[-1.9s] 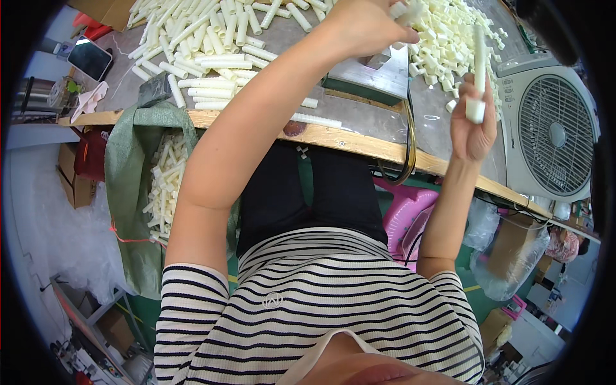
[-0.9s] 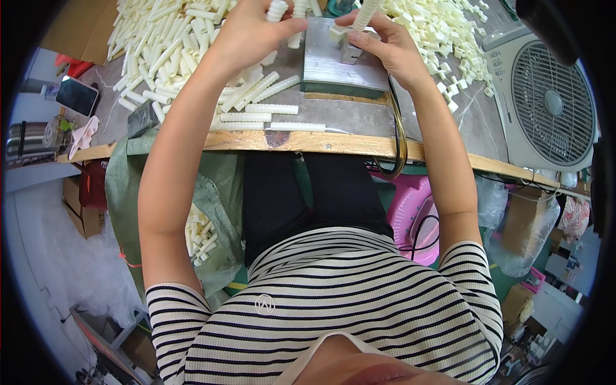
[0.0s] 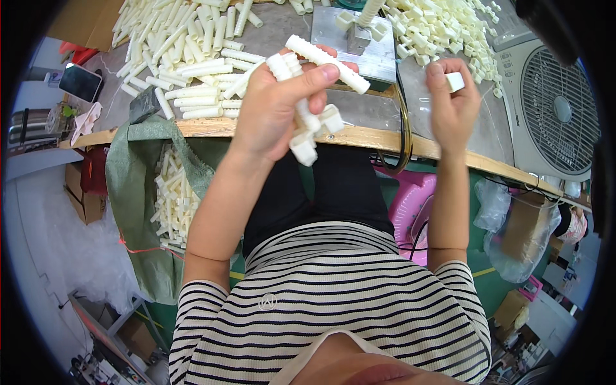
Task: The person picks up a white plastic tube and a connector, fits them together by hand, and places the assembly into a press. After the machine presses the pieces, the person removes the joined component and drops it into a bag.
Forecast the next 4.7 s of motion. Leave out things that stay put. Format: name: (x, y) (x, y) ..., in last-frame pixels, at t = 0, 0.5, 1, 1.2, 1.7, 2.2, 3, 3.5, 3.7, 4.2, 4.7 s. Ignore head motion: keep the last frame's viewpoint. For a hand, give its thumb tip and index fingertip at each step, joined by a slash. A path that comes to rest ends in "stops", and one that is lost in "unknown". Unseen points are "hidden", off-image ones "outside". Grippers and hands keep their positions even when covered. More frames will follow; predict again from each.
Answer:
white tube and connector assembly: (306, 106) (322, 122) (356, 81) (348, 27) (129, 112) hidden hidden hidden hidden hidden hidden
white ribbed tube: (371, 11) (371, 11) (371, 11) (371, 11) (140, 92) hidden hidden hidden hidden hidden hidden
white ribbed tube: (327, 64) (362, 110) (381, 101) (420, 91) outside (365, 15) (365, 15) (365, 15) (365, 15) (365, 15) hidden
white double-socket connector: (453, 82) (394, 80) (400, 133) (387, 127) (359, 19) (358, 27) (358, 27) (358, 27) (358, 27) (358, 27) hidden
white ribbed tube: hidden hidden hidden hidden hidden hidden (296, 41) (312, 61) (312, 61) (352, 60) outside
white double-socket connector: hidden hidden hidden hidden hidden hidden (428, 94) (377, 76) (376, 77) (378, 127) (361, 7)
left hand: (330, 70)/(332, 55) (371, 115)/(359, 94) (385, 131)/(390, 106) (396, 70)/(386, 48) (150, 92)/(146, 94) (186, 80)/(179, 77) (303, 50)/(309, 40) (325, 61)/(328, 48) (327, 64)/(327, 48) (363, 82)/(363, 57) outside
right hand: (431, 67)/(430, 63) (406, 61)/(392, 66) (419, 109)/(390, 99) (420, 114)/(405, 78) (400, 20)/outside (402, 32)/(390, 6) (439, 108)/(441, 88) (401, 74)/(393, 38) (400, 71)/(391, 37) (394, 84)/(357, 76) (387, 16)/(384, 7)

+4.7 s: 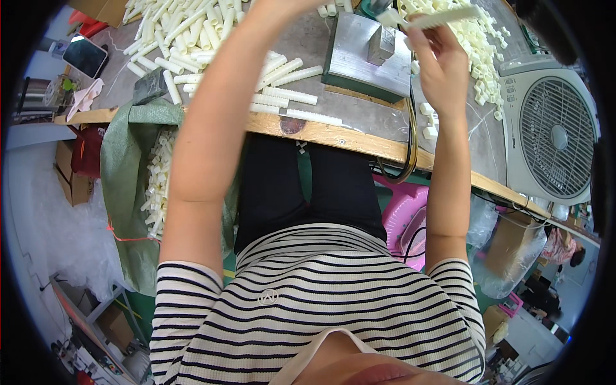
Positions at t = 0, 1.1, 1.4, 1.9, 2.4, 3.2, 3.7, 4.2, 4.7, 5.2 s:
white ribbed tube: hidden (323, 69) (340, 88) (335, 101) hidden hidden hidden (297, 88) (312, 90) (337, 142)
white double-socket connector: hidden (339, 115) (362, 134) (349, 151) hidden hidden hidden (287, 137) (326, 140) hidden
white ribbed tube: (445, 17) (404, 28) (404, 28) (404, 28) (419, 10) hidden hidden (313, 86) (327, 83) (346, 121)
white double-socket connector: (397, 23) (391, 41) (391, 41) (391, 41) (420, 38) hidden hidden (304, 139) (341, 136) hidden
white ribbed tube: hidden (381, 61) (402, 79) (404, 87) (480, 57) (412, 16) stops
white double-socket connector: hidden (437, 91) (439, 102) (422, 108) (434, 43) (384, 41) stops
white ribbed tube: hidden hidden hidden hidden hidden hidden hidden (347, 73) (360, 68) (381, 106)
white double-socket connector: hidden hidden hidden hidden hidden hidden hidden hidden (422, 84) (399, 116)
left hand: outside (360, 59)/(366, 49) (378, 78)/(370, 64) (375, 86)/(371, 75) (426, 5)/(418, 6) (267, 76)/(253, 66) (294, 52)/(283, 49) (346, 71)/(362, 62) (350, 62)/(360, 54) (376, 112)/(370, 87)
right hand: (413, 34)/(411, 25) (431, 105)/(433, 87) (436, 96)/(442, 60) (416, 103)/(419, 72) (435, 53)/(434, 44) (382, 42)/(380, 27) outside (437, 65)/(440, 51) (418, 101)/(415, 88) (395, 111)/(394, 115)

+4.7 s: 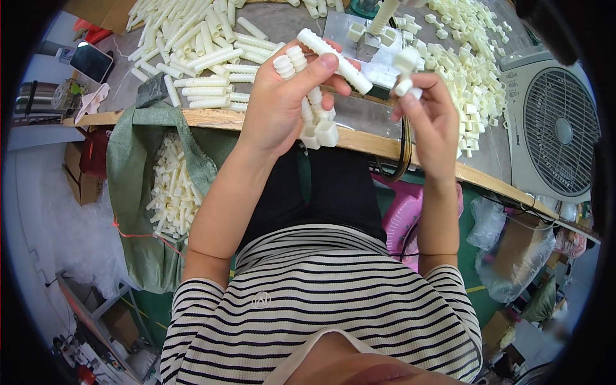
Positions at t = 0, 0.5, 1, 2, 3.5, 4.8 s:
white ribbed tube: (293, 87) (314, 136) hidden hidden hidden hidden
white ribbed tube: (307, 79) (323, 114) hidden hidden hidden hidden
white ribbed tube: (384, 14) (384, 14) outside hidden hidden hidden
white ribbed tube: (335, 62) (353, 96) (463, 46) (387, 13) (387, 13) hidden
white double-socket connector: (407, 75) (384, 109) (417, 54) (371, 34) (371, 34) hidden
white ribbed tube: hidden hidden hidden hidden (327, 39) outside
white double-socket connector: hidden hidden hidden hidden (394, 83) (384, 16)
bunch of white tube assemblies: hidden hidden hidden (268, 30) (325, 85) hidden
left hand: (330, 57)/(342, 49) (357, 105)/(348, 80) (388, 2)/outside (293, 23)/(281, 16) (354, 58)/(346, 42) (301, 6)/(305, 1)
right hand: (406, 93)/(404, 81) (381, 104)/(382, 109) (443, 62)/(433, 48) (410, 33)/(402, 23) (396, 90)/(410, 66) (397, 8)/(393, 4)

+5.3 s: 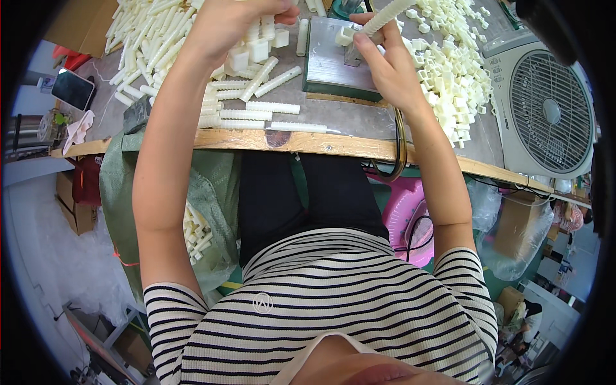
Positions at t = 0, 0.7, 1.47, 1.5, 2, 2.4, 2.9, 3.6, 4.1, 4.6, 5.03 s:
white ribbed tube: (387, 14) (357, 93) (357, 93) (357, 93) (357, 93) (357, 93) (426, 91) (379, 13) (374, 16) stops
white double-socket connector: (356, 38) (355, 72) (355, 72) (355, 72) (355, 72) (353, 71) (375, 86) (358, 36) stops
white ribbed tube: hidden (321, 52) (316, 107) (311, 113) (386, 9) (376, 13) (376, 13) hidden hidden hidden (308, 70)
white double-socket connector: hidden (443, 46) (350, 165) (345, 168) (358, 36) (360, 37) (360, 37) hidden hidden hidden hidden
white ribbed tube: hidden hidden hidden hidden hidden hidden hidden hidden hidden (294, 16) (371, 69)
white double-socket connector: hidden hidden hidden hidden hidden hidden hidden hidden (435, 66) (425, 67) (404, 73)
bunch of white tube assemblies: (254, 40) (293, 85) (280, 113) (277, 117) hidden hidden hidden hidden hidden hidden hidden
left hand: (294, 2)/outside (328, 59)/(320, 42) (330, 117)/(324, 83) (326, 121)/(321, 87) (168, 188)/(153, 168) (340, 76)/(331, 51) (369, 82)/(352, 78) (300, 27)/(280, 21) (290, 37)/(283, 30) (294, 30)/(279, 22) (344, 78)/(350, 63)
right hand: (359, 37)/(359, 23) (433, 44)/(433, 37) (349, 155)/(330, 103) (345, 159)/(320, 104) (362, 33)/(359, 21) (393, 41)/(393, 22) (401, 96)/(405, 78) (370, 38)/(373, 26) (430, 65)/(431, 62) (420, 59)/(423, 53) (385, 74)/(388, 56)

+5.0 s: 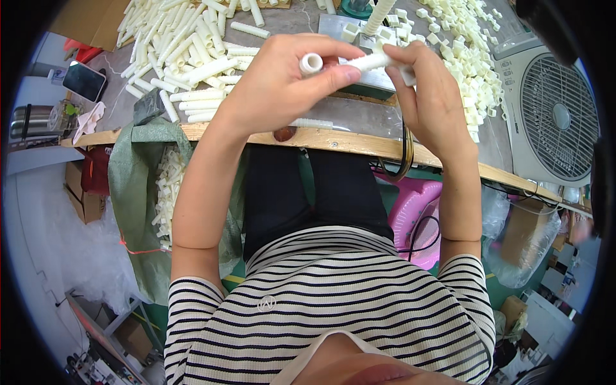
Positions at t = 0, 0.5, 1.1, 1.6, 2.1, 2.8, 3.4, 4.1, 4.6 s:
white ribbed tube: (379, 14) (379, 14) (389, 4) (326, 13) (258, 35) (320, 64) (359, 122) (295, 80) (349, 62)
white ribbed tube: (311, 65) (337, 33) (365, 2) (310, 21) (250, 53) (315, 79) (349, 131) (298, 104) (338, 84)
white double-socket connector: hidden (304, 84) hidden hidden (247, 105) (328, 137) (352, 174) (340, 147) hidden
white ribbed tube: (368, 63) (360, 148) (462, 49) (382, 10) stops
white double-socket connector: (405, 69) (387, 153) (412, 52) (366, 36) stops
white ribbed tube: hidden hidden hidden hidden (294, 22) (354, 50) (373, 84) (329, 73) (366, 63)
white double-socket connector: hidden hidden hidden hidden hidden (430, 66) (409, 96) (420, 110) (365, 112)
left hand: (349, 74)/(355, 60) (333, 158)/(362, 140) (409, 3)/outside (243, 22)/(251, 14) (298, 27)/(298, 18) (364, 58)/(362, 48) (365, 69)/(381, 83) (351, 75)/(335, 51) (382, 97)/(373, 76)
right hand: (390, 71)/(394, 53) (381, 147)/(381, 136) (432, 65)/(425, 47) (366, 35)/(361, 24) (462, 68)/(467, 56) (445, 46)/(433, 52) (432, 88)/(414, 64) (396, 77)/(380, 61) (381, 122)/(389, 77)

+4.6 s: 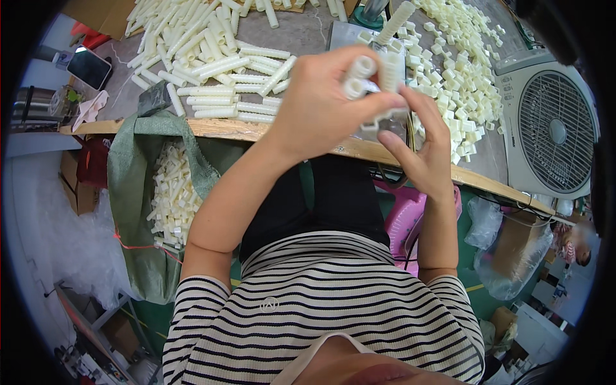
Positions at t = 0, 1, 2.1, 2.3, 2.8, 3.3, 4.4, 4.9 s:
white ribbed tube: (363, 69) hidden (330, 65) (340, 54) (338, 81) (326, 61) (174, 161) hidden
white ribbed tube: (354, 90) hidden (317, 70) (326, 57) (328, 92) (311, 66) (163, 165) hidden
white ribbed tube: (390, 72) (394, 21) (394, 28) (394, 28) (394, 28) (394, 28) (182, 142) hidden
white double-socket connector: (383, 117) (374, 45) (384, 48) (384, 48) (384, 48) (384, 48) (196, 184) hidden
white ribbed tube: hidden hidden (355, 43) (367, 44) (353, 51) (351, 52) (408, 16) (427, 14)
white double-socket connector: hidden hidden (429, 80) (403, 88) (416, 71) (392, 92) (381, 40) (392, 30)
left hand: (392, 105)/(384, 84) (257, 8)/(241, 6) (365, 58)/(368, 50) (375, 60)/(375, 49) (352, 51)/(369, 56) (353, 54)/(346, 51) (192, 157)/(193, 145) (316, 70)/(312, 40)
right hand: (387, 129)/(398, 87) (374, 50)/(378, 32) (436, 85)/(436, 69) (403, 103)/(411, 77) (403, 97)/(429, 74) (378, 105)/(375, 73) (411, 45)/(405, 28) (383, 31)/(381, 16)

